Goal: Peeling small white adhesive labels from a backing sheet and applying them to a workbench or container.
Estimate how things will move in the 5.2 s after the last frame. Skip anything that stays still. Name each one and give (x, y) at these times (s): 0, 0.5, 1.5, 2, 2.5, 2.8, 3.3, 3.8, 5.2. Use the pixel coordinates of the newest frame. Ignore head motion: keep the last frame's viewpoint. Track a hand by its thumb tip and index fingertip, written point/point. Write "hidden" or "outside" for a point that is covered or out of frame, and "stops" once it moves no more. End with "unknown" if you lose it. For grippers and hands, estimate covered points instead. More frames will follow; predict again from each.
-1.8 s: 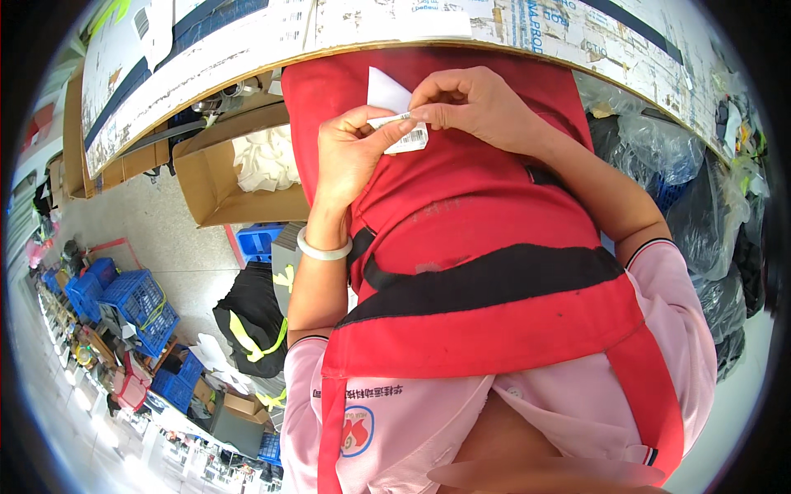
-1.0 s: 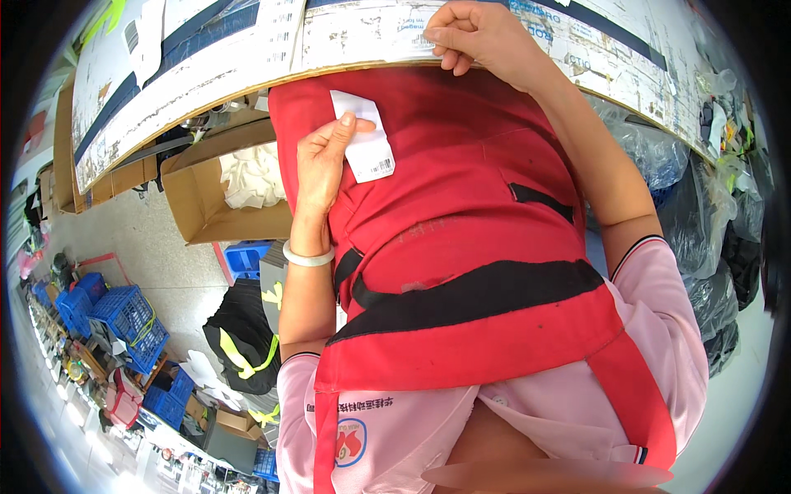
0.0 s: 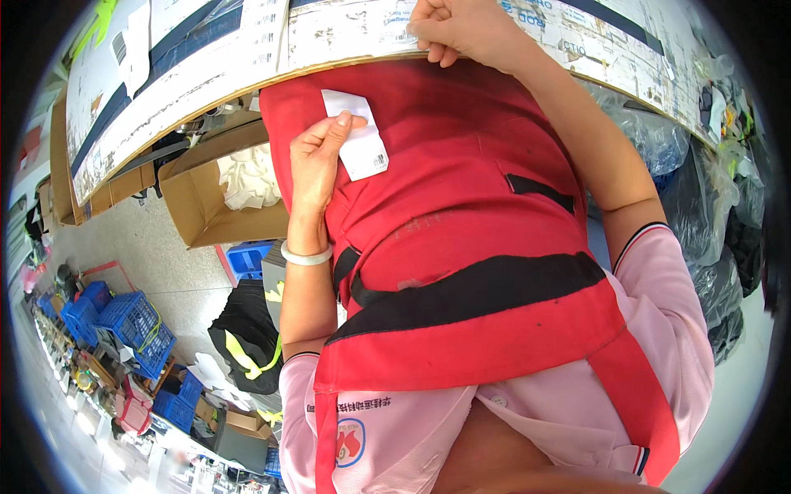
short white label backing strip: (356, 135) (348, 133) (352, 110) (350, 120) (350, 122) (349, 123) (349, 124) (347, 126) hidden
small white barcode label: (395, 37) outside hidden hidden hidden hidden hidden hidden hidden
small white barcode label: (368, 167) (367, 160) (367, 128) (405, 45) (400, 38) (398, 39) (393, 35) outside hidden
left hand: (346, 117)/(362, 122) (344, 136)/(346, 120) (379, 136)/(380, 125) (339, 117)/(365, 124) (349, 119)/(363, 121) (350, 120)/(362, 120) (351, 121)/(362, 119) (347, 126)/(356, 123) (257, 35)/(242, 32)
right hand: (418, 26)/(422, 35) outside (392, 121)/(395, 126) (421, 38)/(418, 37) (419, 23)/(423, 33) (417, 23)/(422, 35) (414, 25)/(421, 37) outside outside

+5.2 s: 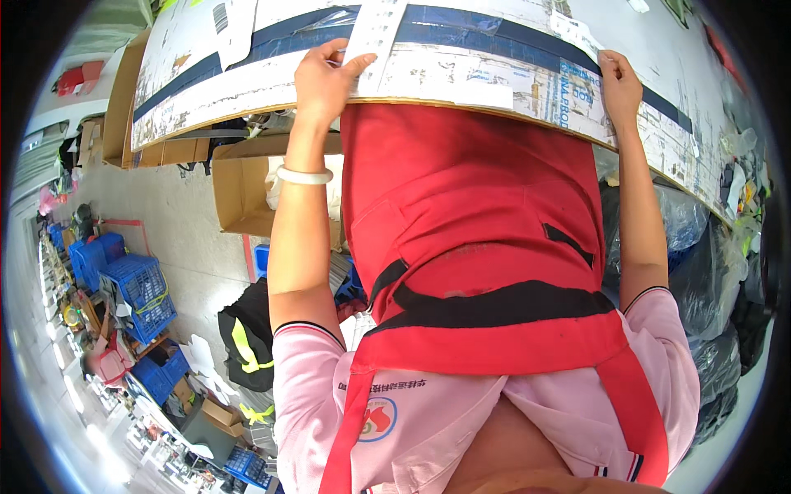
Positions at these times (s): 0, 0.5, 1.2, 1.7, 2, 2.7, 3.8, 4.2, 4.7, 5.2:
white barcode label backing strip: (374, 37) (331, 43) (425, 176) (432, 178) (440, 186) (439, 173) (425, 175) stops
small white barcode label: hidden hidden (426, 140) (438, 146) (446, 161) (445, 139) (481, 91) (480, 91) (476, 92) (595, 50)
left hand: (362, 55)/(347, 47) (325, 67)/(307, 49) (431, 152)/(436, 146) (440, 149)/(445, 147) (455, 162)/(455, 151) (455, 145)/(453, 138) (415, 139)/(423, 139) stops
right hand: (602, 58)/(603, 55) (597, 63)/(595, 54) (459, 134)/(457, 136) (469, 148)/(460, 150) (459, 169)/(449, 175) (474, 136)/(468, 140) (501, 87)/(502, 93) (499, 85)/(501, 93) (498, 87)/(501, 96) (605, 48)/(606, 55)

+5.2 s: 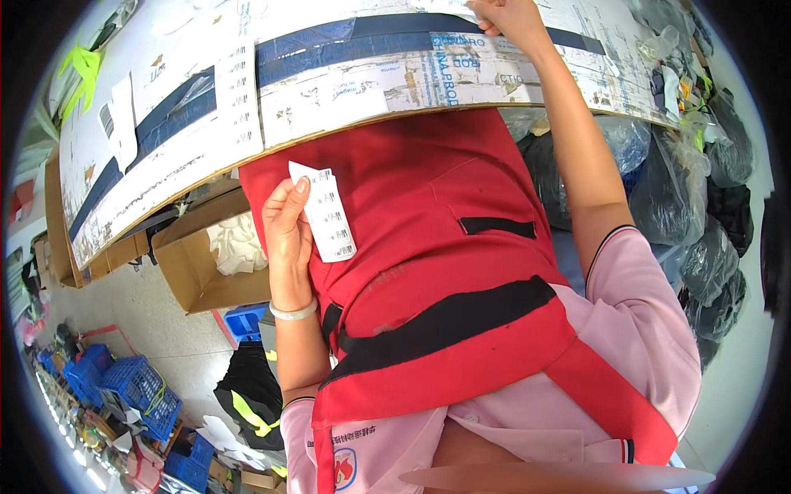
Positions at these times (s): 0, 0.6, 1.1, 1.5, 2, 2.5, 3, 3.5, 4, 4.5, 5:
small white barcode label: (316, 178) (322, 176) (328, 190) (348, 112) (346, 107) (346, 109) (343, 112) (387, 56) (461, 10) (465, 14) (465, 14)
left hand: (301, 183)/(305, 178) (312, 184)/(317, 179) (301, 170)/(318, 175) (303, 170)/(318, 173) (305, 168)/(319, 172) (306, 169)/(319, 171) (305, 169)/(320, 172) (296, 176)/(309, 175) (277, 184)/(294, 176) (276, 180)/(288, 163) (314, 200)/(312, 178)
right hand: (473, 1)/(477, 8) (341, 167)/(340, 167) (349, 194)/(343, 189) (366, 100)/(364, 103) (364, 93)/(367, 99) (363, 92)/(367, 99) (362, 94)/(367, 101) (413, 46)/(413, 53) (467, 10)/(480, 12) (340, 208)/(345, 209) (341, 208)/(348, 210)

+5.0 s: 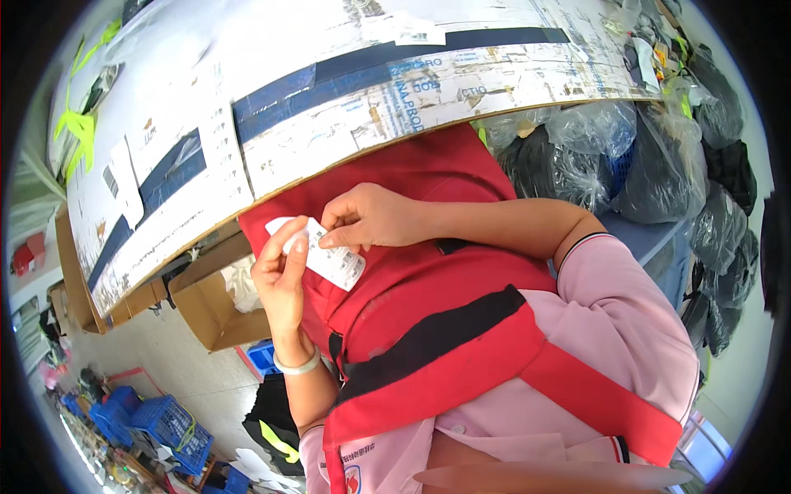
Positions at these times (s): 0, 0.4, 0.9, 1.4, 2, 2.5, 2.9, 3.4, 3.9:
white barcode label backing strip: (321, 253) (326, 254) (333, 248) (337, 248) (339, 247) (349, 247) (348, 249) (344, 251) (336, 257)
small white barcode label: (420, 36) (420, 36) (416, 39) (418, 30) (368, 145) (354, 207) (354, 202) (358, 189) (389, 155)
left hand: (303, 240)/(300, 220) (320, 249)/(312, 228) (331, 242)/(322, 222) (336, 242)/(328, 222) (328, 235)/(328, 223) (338, 231)/(339, 220) (336, 228)/(338, 220) (327, 232)/(335, 223) (313, 236)/(323, 227)
right hand: (328, 244)/(336, 244) (359, 184)/(361, 180) (428, 40)/(430, 30) (433, 28)/(436, 24) (388, 135)/(379, 128) (374, 192)/(363, 186) (365, 179)/(359, 178) (373, 171)/(371, 173) (409, 143)/(405, 143)

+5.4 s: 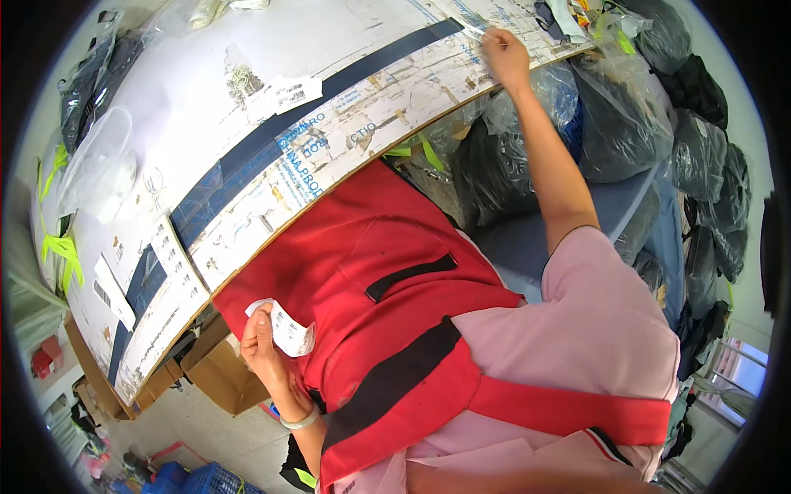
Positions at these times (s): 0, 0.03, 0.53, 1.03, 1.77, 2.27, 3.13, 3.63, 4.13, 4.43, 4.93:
white barcode label backing strip: (285, 329) (285, 329) (288, 320) (282, 324) (289, 306) (283, 323) (284, 317) (283, 318) (279, 319) (280, 322) (272, 318)
small white barcode label: hidden hidden hidden (264, 315) (272, 303) (250, 236) (248, 243) (247, 245) (246, 226) (306, 91) hidden
left hand: (260, 316)/(267, 306) (260, 316)/(268, 306) (264, 309)/(265, 296) (277, 323)/(265, 306) (285, 303)/(279, 290) (250, 299)/(265, 294) (256, 297)/(261, 290) (256, 297)/(261, 290) (238, 304)/(253, 292) (260, 313)/(257, 297) (258, 310)/(255, 296)
right hand: (477, 40)/(481, 37) (475, 42)/(475, 39) (295, 309)/(297, 305) (277, 308)/(280, 307) (272, 289)/(275, 287) (245, 226)/(254, 224) (247, 230)/(253, 230) (244, 232)/(255, 231) (247, 212)/(254, 213) (311, 82)/(319, 75) (287, 312)/(293, 306)

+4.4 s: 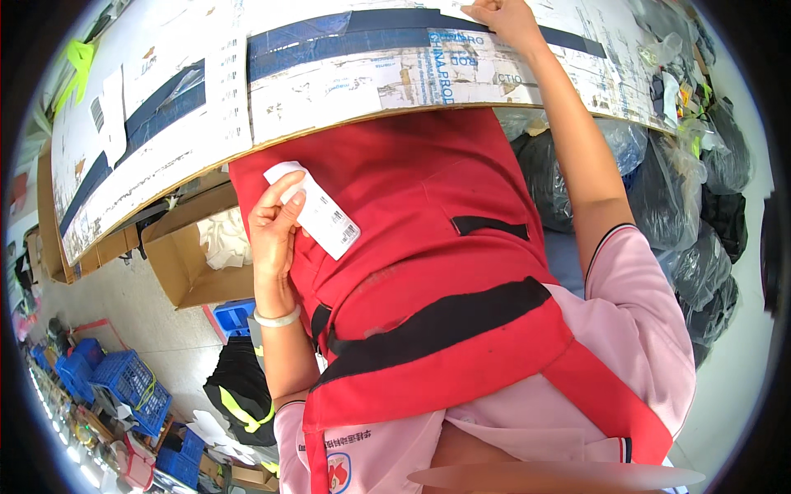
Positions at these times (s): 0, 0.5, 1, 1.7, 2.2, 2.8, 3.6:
small white barcode label: (315, 206) (322, 200) (320, 196) (342, 103) (338, 103) (336, 108) (455, 14)
left hand: (301, 191)/(303, 173) (309, 185)/(310, 168) (335, 203)/(335, 188) (299, 179)/(316, 182) (304, 182)/(316, 181) (306, 182)/(316, 180) (296, 178)/(311, 177)
right hand: (474, 8)/(481, 7) (348, 202)/(352, 199) (341, 180)/(341, 177) (357, 88)/(361, 92) (354, 88)/(360, 94) (354, 92)/(357, 98) (464, 16)/(484, 15)

